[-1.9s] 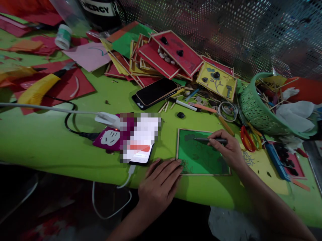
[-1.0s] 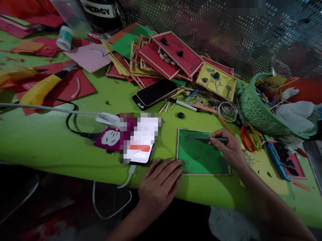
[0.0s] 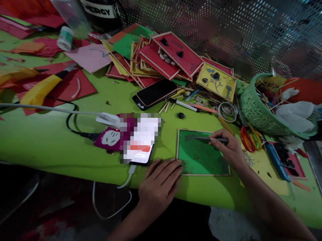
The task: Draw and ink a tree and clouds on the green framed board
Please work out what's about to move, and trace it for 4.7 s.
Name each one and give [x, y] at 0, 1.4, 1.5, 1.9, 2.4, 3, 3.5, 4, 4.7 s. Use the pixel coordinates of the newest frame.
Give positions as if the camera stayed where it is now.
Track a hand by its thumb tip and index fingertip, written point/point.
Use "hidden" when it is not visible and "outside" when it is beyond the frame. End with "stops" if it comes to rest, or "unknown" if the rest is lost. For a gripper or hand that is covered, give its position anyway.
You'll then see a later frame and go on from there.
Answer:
dark marker pen: [211, 139] [253, 157] [255, 155] [245, 154] [237, 151] [239, 148] [246, 151] [240, 153] [260, 152]
left hand: [178, 173]/[185, 168] [182, 173]/[183, 158] [181, 172]/[184, 158] [179, 172]/[182, 156] [177, 173]/[182, 156] [180, 177]/[179, 151] [179, 165]/[175, 146] [181, 147]/[177, 145] unknown
right hand: [210, 138]/[210, 140] [248, 154]/[241, 144] [250, 156]/[244, 148] [236, 157]/[237, 151] [230, 156]/[233, 157] [235, 153]/[233, 147] [245, 156]/[242, 149] [241, 157]/[233, 147] [266, 158]/[255, 146]

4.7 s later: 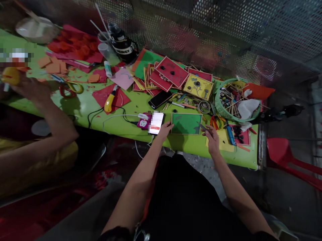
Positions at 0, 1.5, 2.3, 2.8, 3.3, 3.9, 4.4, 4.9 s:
dark marker pen: [205, 129] [191, 127] [190, 125] stops
right hand: [206, 131]/[205, 127] [191, 128]/[190, 126] [190, 126]/[189, 124] stops

